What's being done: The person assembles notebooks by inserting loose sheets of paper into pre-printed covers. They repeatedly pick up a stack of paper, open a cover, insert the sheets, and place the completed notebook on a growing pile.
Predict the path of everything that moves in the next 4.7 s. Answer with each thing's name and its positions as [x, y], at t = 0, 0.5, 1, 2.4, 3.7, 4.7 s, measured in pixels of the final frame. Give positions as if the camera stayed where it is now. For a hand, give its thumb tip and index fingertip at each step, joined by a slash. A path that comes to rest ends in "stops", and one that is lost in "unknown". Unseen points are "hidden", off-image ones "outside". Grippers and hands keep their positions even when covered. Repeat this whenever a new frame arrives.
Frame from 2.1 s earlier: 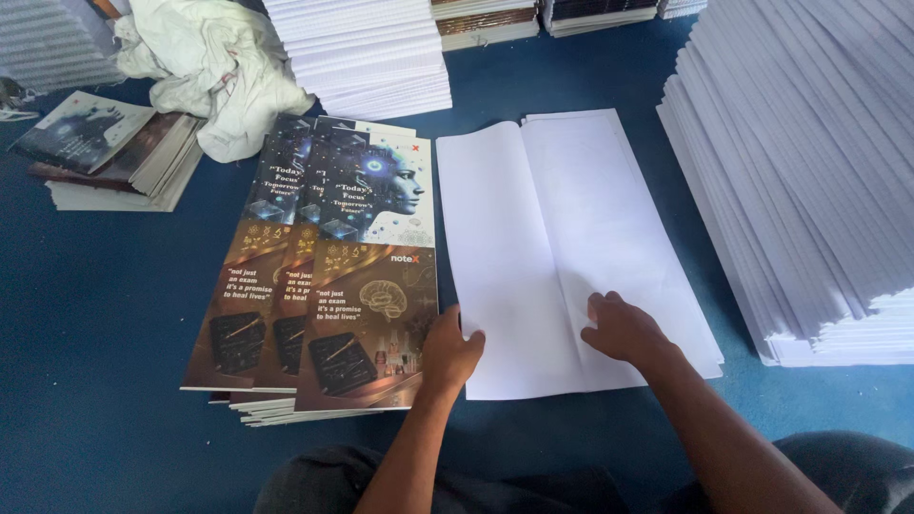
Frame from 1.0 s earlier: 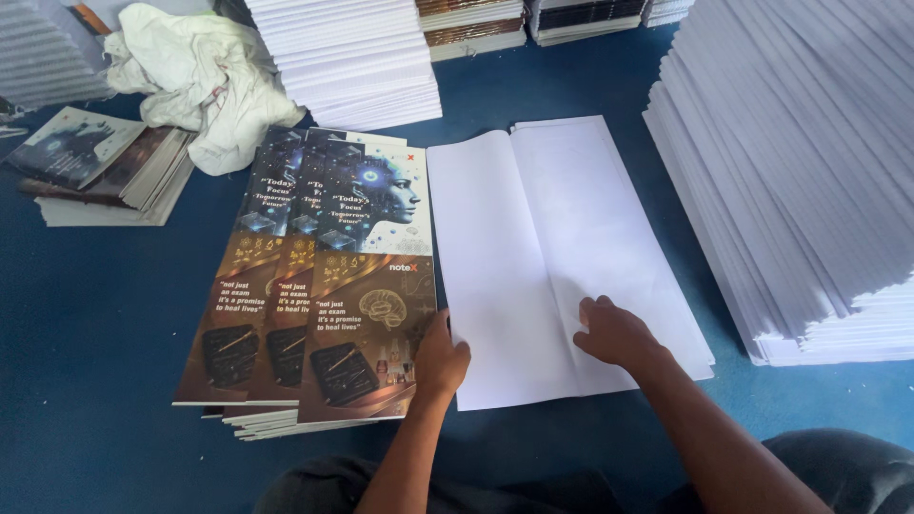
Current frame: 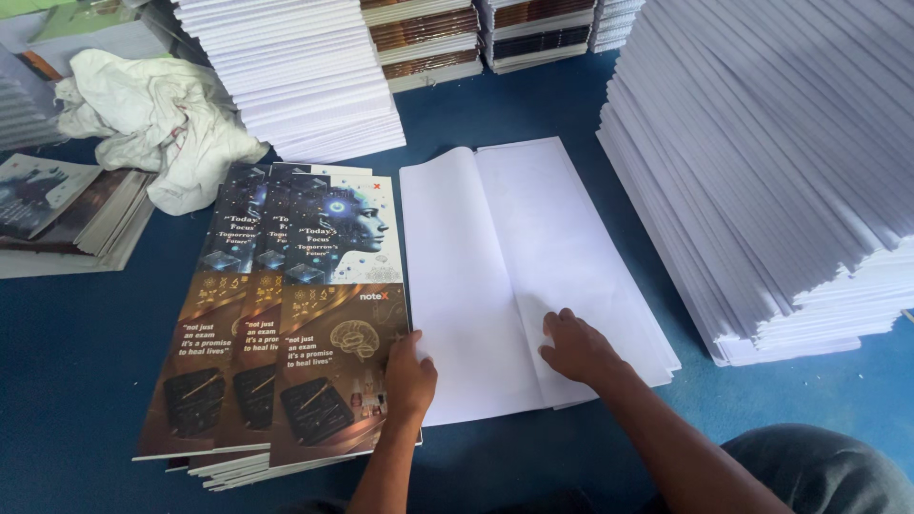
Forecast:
folded bundle of white ruled paper: hidden hidden hidden outside outside [889, 45]
left hand: [426, 358]/[417, 331] [434, 357]/[417, 334] [453, 372]/[446, 349] [453, 368]/[445, 341] [719, 138]/[715, 149] [787, 98]/[777, 103]
right hand: [545, 348]/[551, 332] [544, 349]/[550, 332] [547, 344]/[553, 326] outside [888, 20]/[906, 35] outside

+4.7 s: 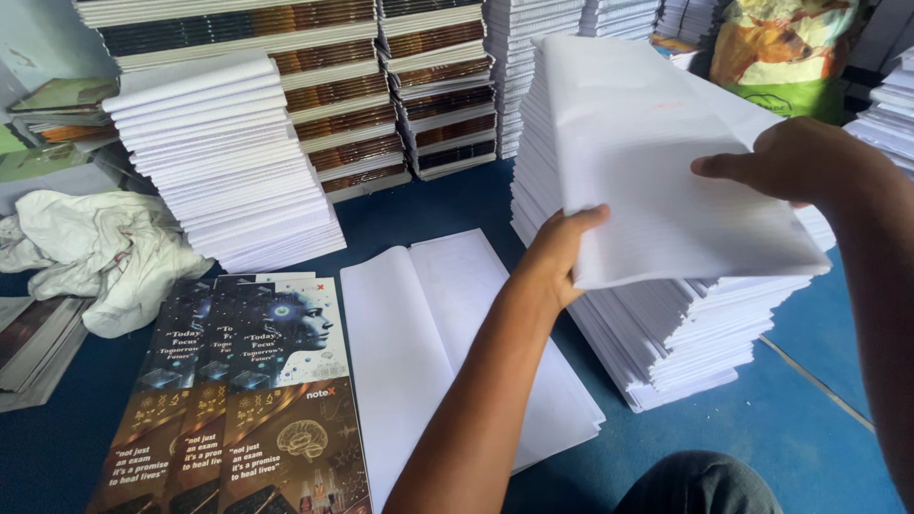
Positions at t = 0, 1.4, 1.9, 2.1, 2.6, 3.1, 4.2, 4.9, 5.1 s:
folded bundle of white ruled paper: [664, 171] [530, 272] [502, 326] [497, 334] [489, 337] [488, 340] stops
white index sheet: [436, 350] [436, 350] [436, 350] [436, 350] [436, 350] [436, 350] [436, 350] [383, 366] [388, 365]
left hand: [606, 210]/[608, 210] [495, 354]/[492, 336] [433, 411]/[423, 416] [398, 436]/[379, 426] [403, 445]/[358, 426] [402, 443]/[375, 426] [427, 447]/[394, 421] [408, 437]/[399, 407] [414, 414]/[386, 397]
right hand: [699, 173]/[769, 179] [548, 223]/[555, 212] [519, 315]/[526, 289] [510, 328]/[515, 305] [503, 330]/[507, 310] [502, 332]/[506, 315] stops

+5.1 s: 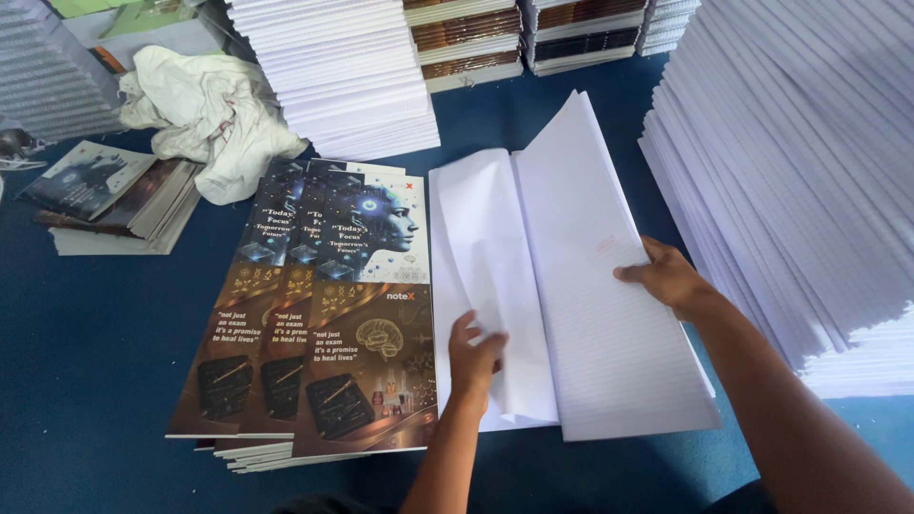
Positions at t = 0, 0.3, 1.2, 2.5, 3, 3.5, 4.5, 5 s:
folded bundle of white ruled paper: [600, 278] [604, 278] [618, 253] [628, 247] hidden hidden hidden hidden
white index sheet: [494, 286] [509, 285] [565, 265] [558, 247] [561, 244] [559, 238] [552, 240] [556, 251]
left hand: [500, 338]/[471, 314] [493, 323]/[487, 317] [556, 300]/[538, 283] [492, 251]/[505, 241] [493, 249]/[502, 239] [494, 243]/[513, 243] [515, 247]/[518, 238] [516, 259]/[518, 251]
right hand: [616, 270]/[622, 251] [615, 272]/[624, 248] [606, 271]/[614, 248] [601, 247]/[605, 232] [609, 240]/[605, 228] [603, 235]/[602, 223] [590, 235]/[576, 245] [614, 233]/[589, 243]

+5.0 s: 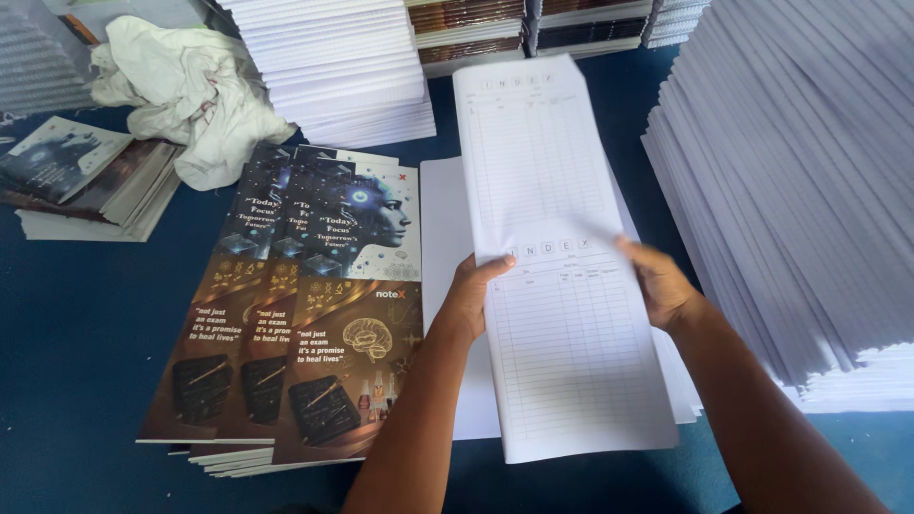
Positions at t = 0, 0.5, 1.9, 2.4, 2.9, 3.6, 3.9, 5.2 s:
white index sheet: [560, 261] [555, 289] [551, 291] [567, 288] [613, 263] [573, 273] [587, 275] hidden
printed noteX notebook cover: [358, 288] [358, 288] [328, 278] [424, 279] [457, 285] [479, 282] [511, 282] [525, 248]
left hand: [512, 261]/[515, 251] [513, 288]/[514, 289] [399, 315]/[376, 298] [482, 288]/[468, 291] [513, 293]/[507, 304] [534, 277]/[524, 284] [572, 283]/[550, 286] [467, 271]/[460, 250]
right hand: [617, 238]/[589, 246] [580, 282]/[591, 276] [569, 295]/[580, 280] [585, 288]/[596, 272] [638, 263]/[651, 245] [582, 277]/[585, 262] [574, 280]/[571, 264] [582, 266]/[575, 241]

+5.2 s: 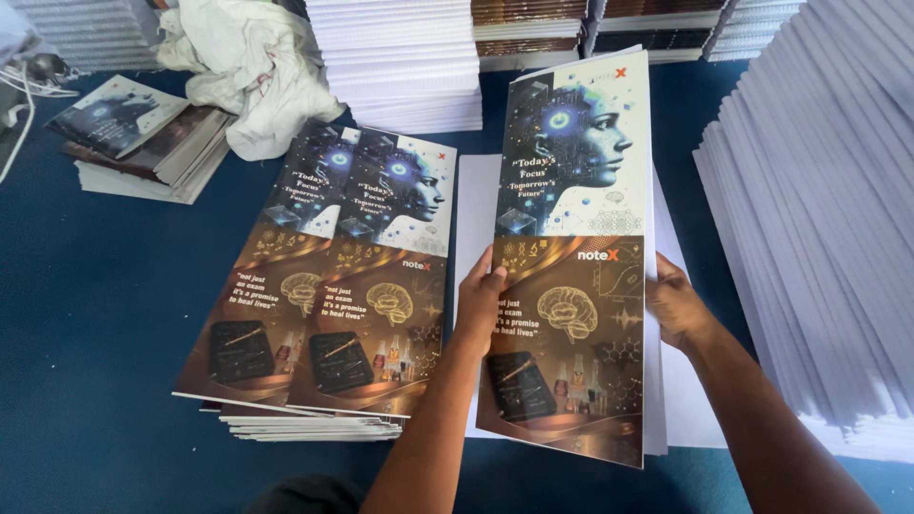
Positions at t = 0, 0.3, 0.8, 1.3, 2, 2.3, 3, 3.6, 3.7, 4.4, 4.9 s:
printed noteX notebook cover: [570, 251] [571, 249] [573, 246] [581, 240] [579, 251] [571, 262] [561, 285] [511, 234] [485, 217] [249, 226] [73, 312]
left hand: [503, 269]/[496, 247] [503, 270]/[499, 243] [505, 268]/[498, 243] [514, 263]/[506, 235] [534, 291]/[506, 246] [529, 301]/[504, 252] [522, 313]/[502, 274] [462, 262]/[454, 229] [432, 250]/[423, 214] [145, 289]/[133, 254] outside
right hand: [623, 276]/[617, 249] [620, 275]/[616, 248] [621, 275]/[616, 251] [621, 269]/[616, 260] [614, 284]/[611, 263] [607, 297]/[605, 272] [599, 292]/[596, 295] [551, 260]/[554, 238] [524, 245]/[526, 224] [252, 255]/[249, 229] [57, 347]/[61, 322]

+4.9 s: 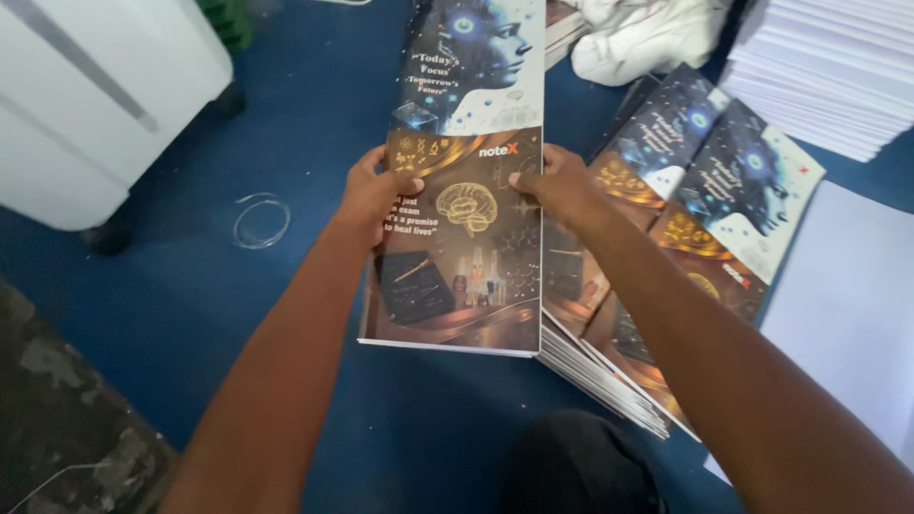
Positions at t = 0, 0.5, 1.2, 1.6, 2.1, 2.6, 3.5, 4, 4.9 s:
printed noteX notebook cover: [464, 147] [368, 207] [360, 242] [361, 241] [364, 213] [364, 213] [364, 213] [364, 213] hidden
left hand: [419, 184]/[408, 147] [321, 241]/[301, 211] [318, 268]/[293, 235] [326, 272]/[316, 262] [431, 170]/[433, 160] [678, 209]/[691, 197] [809, 399]/[813, 379] [826, 417]/[834, 391] [840, 396]/[843, 366]
right hand: [512, 179]/[512, 159] [413, 259]/[406, 232] [408, 306]/[405, 263] [401, 315]/[394, 267] [471, 233]/[462, 180] [715, 268]/[720, 216] [813, 449]/[816, 419] [846, 465]/[851, 428] unknown

